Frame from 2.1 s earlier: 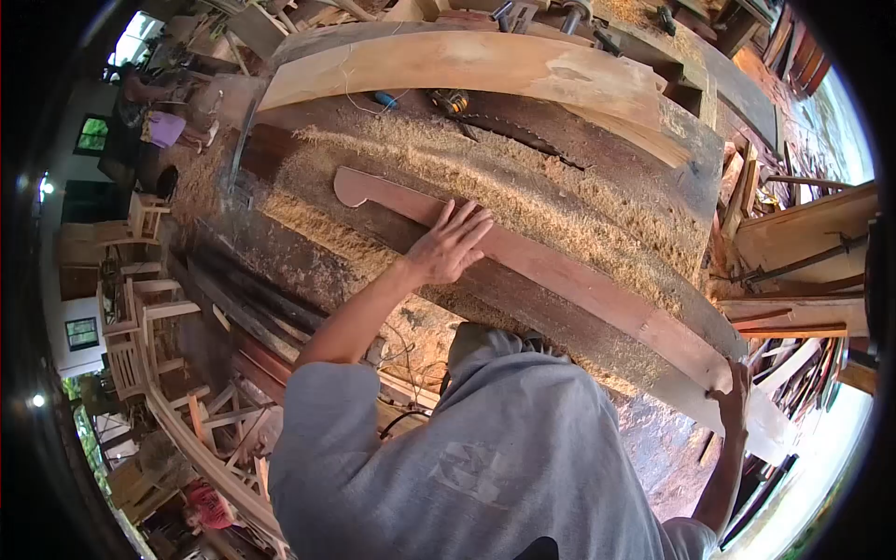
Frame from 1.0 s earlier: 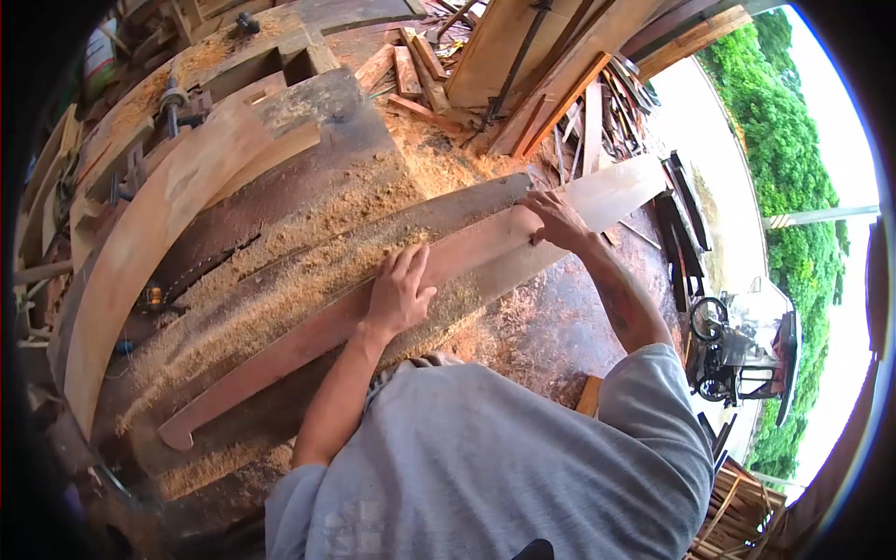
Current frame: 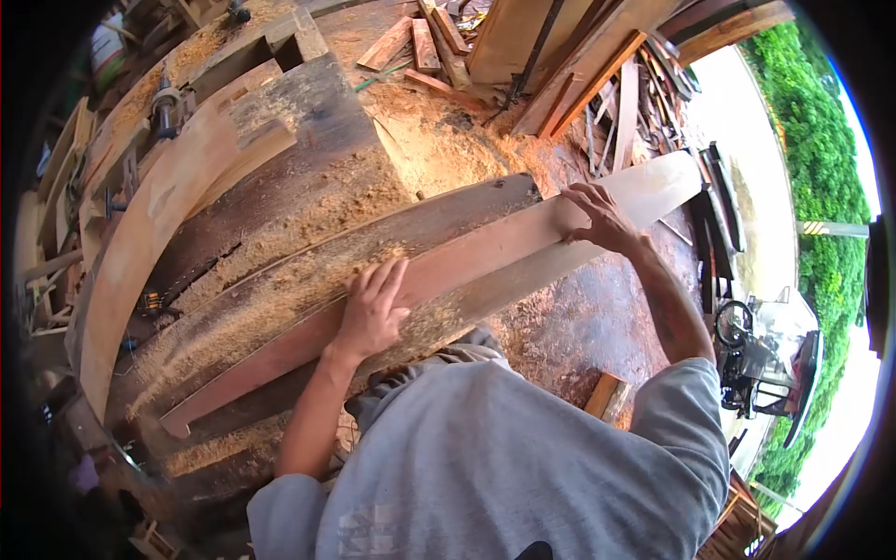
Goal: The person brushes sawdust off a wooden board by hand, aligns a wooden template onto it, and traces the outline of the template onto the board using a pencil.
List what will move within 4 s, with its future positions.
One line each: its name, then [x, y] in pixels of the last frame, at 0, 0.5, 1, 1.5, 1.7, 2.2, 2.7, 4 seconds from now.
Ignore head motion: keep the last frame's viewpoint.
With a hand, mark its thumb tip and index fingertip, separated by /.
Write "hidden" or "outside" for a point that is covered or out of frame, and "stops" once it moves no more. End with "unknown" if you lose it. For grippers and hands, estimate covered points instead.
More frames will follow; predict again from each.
long reddish wooden template with rounded tip: [378, 297] [419, 277] [442, 263] [449, 248] [453, 248] [441, 268] [419, 279] [359, 341]
left hand: [403, 311]/[403, 261] [404, 307]/[409, 254] [453, 250]/[452, 218] [454, 241]/[447, 214] [463, 241]/[451, 213] [470, 243]/[455, 218] [471, 246]/[458, 220] [478, 398]/[464, 385]

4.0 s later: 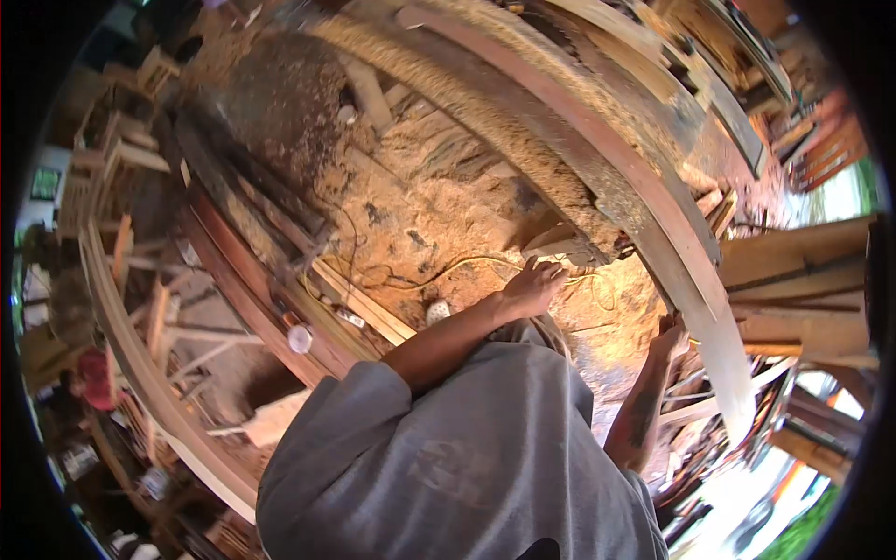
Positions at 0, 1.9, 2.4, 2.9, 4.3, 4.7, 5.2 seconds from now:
long reddish wooden template with rounded tip: [609, 147] [651, 130] [626, 187] [634, 214] [634, 212] [631, 208] [626, 197]
yellow pencil: [692, 342] [738, 244] [702, 273] [702, 319] [696, 306] stops
left hand: [552, 292]/[569, 267] [552, 78]/[557, 52] [557, 147]/[591, 122] [553, 138]/[579, 123] [544, 128]/[567, 116] [546, 127]/[570, 116] [616, 226]/[634, 215]
right hand: [680, 312]/[678, 310] [727, 229]/[730, 232] [691, 270]/[706, 268] [687, 324]/[707, 320] [686, 314]/[703, 311] stops

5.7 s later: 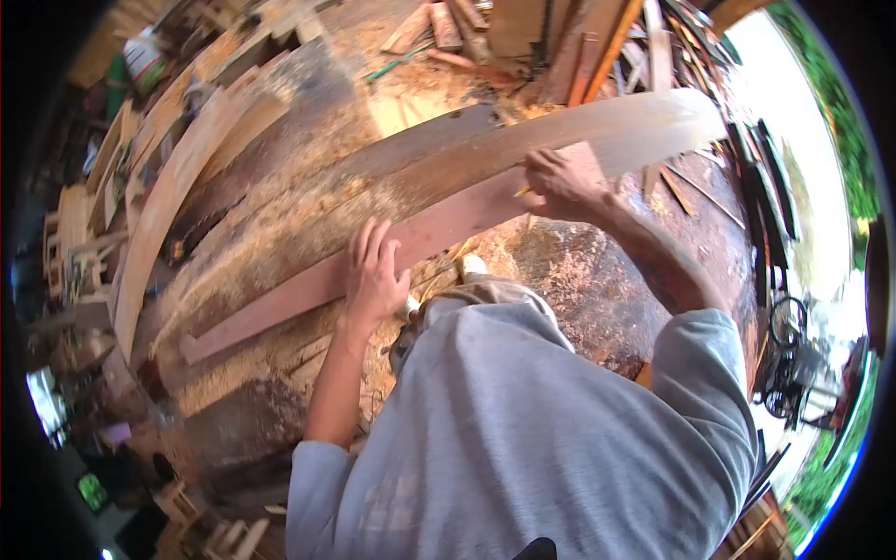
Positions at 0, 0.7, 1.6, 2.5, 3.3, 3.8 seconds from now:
long reddish wooden template with rounded tip: [392, 248] [476, 208] [369, 260] [421, 225] [489, 203] [489, 203]
yellow pencil: [524, 192] [518, 197] hidden hidden [612, 158] [601, 144]
left hand: [406, 268]/[401, 242] [436, 253]/[438, 226] [438, 251]/[431, 224] [439, 253]/[436, 225] [543, 213]/[558, 182] [541, 209]/[561, 180]
right hand: [535, 204]/[534, 182] [535, 193]/[533, 182] [597, 183]/[600, 177] [600, 197]/[600, 190] [619, 162]/[624, 169] [609, 150]/[609, 155]

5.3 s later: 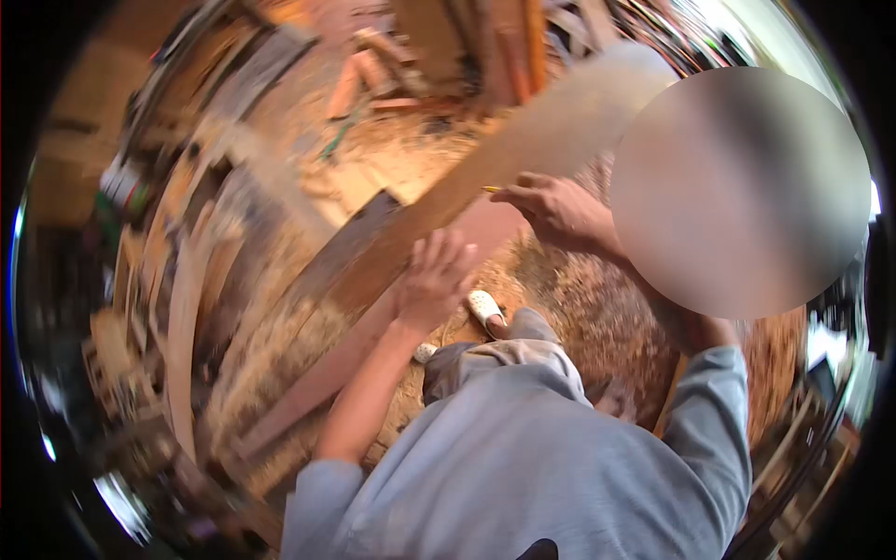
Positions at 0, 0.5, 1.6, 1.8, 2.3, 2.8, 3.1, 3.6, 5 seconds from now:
long reddish wooden template with rounded tip: [381, 319] [341, 363] [390, 322] stops
yellow pencil: [494, 189] [422, 187] [338, 323] [354, 305] [401, 254] [448, 197] [448, 202] hidden [295, 378]
left hand: [466, 278]/[469, 245] [393, 302]/[355, 300] [385, 324]/[343, 341] [381, 325]/[344, 343] [383, 325]/[348, 340] [438, 275]/[376, 317] [445, 269]/[376, 318] [443, 268]/[377, 320] [403, 321]/[381, 322]
right hand: [522, 213]/[501, 203] [430, 210]/[420, 196] [346, 326]/[338, 330] [427, 243]/[418, 246] [409, 256]/[404, 255] [448, 193]/[443, 193] [449, 208]/[442, 209] [451, 219]/[444, 218] [311, 384]/[304, 386]

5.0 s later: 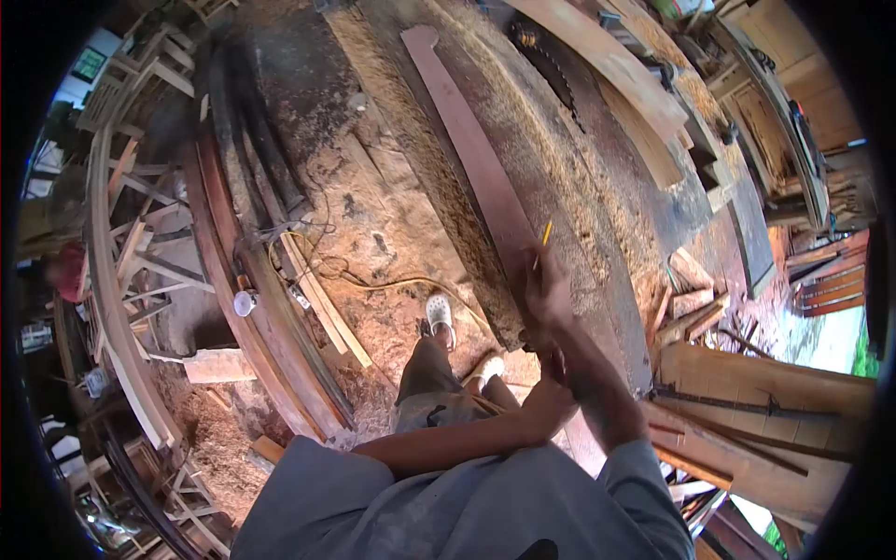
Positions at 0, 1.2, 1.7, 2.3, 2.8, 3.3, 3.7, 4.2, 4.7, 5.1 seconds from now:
long reddish wooden template with rounded tip: [518, 245] [518, 245] [518, 245] [512, 228] [489, 188] [493, 194] [512, 239] [502, 187] [474, 142] [474, 142]
yellow pencil: [546, 235] hidden hidden [571, 269] [564, 270] [559, 274] [553, 273] [535, 204] hidden hidden
left hand: [564, 393]/[567, 366] [524, 257]/[501, 196] [523, 258]/[500, 196] [504, 238]/[499, 194] [457, 116]/[437, 72] [470, 116]/[441, 73] [469, 143]/[452, 88] [476, 141]/[454, 88] [475, 131]/[446, 81] [471, 130]/[445, 82]
right hand: [532, 254]/[532, 241] [551, 240]/[549, 240] [458, 78]/[468, 85] [552, 279]/[557, 269] [547, 280]/[554, 266] [537, 285]/[547, 267] [532, 284]/[549, 264] [522, 221]/[540, 198] [483, 112]/[486, 110] [431, 38]/[434, 39]

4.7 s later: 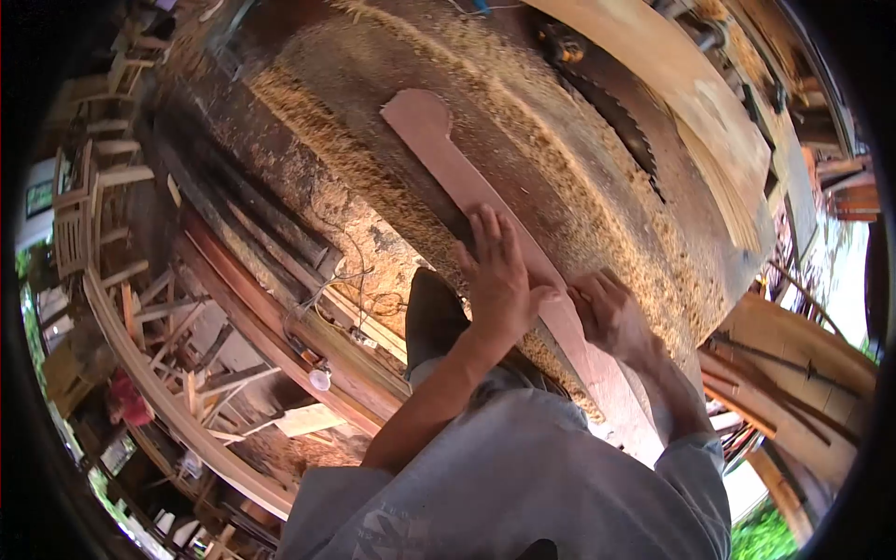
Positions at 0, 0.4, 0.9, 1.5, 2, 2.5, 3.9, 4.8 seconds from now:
yellow pencil: hidden hidden hidden [478, 134] [473, 138] [459, 122] [369, 87] [446, 82]
left hand: [556, 290]/[498, 216] [553, 293]/[497, 217] [554, 295]/[501, 217] [539, 282]/[500, 219] [480, 200]/[442, 138] [475, 203]/[433, 137] [450, 178]/[432, 143] [476, 206]/[433, 136]
right hand: [571, 291]/[575, 287] [445, 137]/[450, 134] [513, 216]/[523, 215] [466, 140]/[469, 136] [467, 140]/[472, 135] [455, 119]/[459, 118] [365, 88]/[369, 89] [439, 83]/[445, 86]

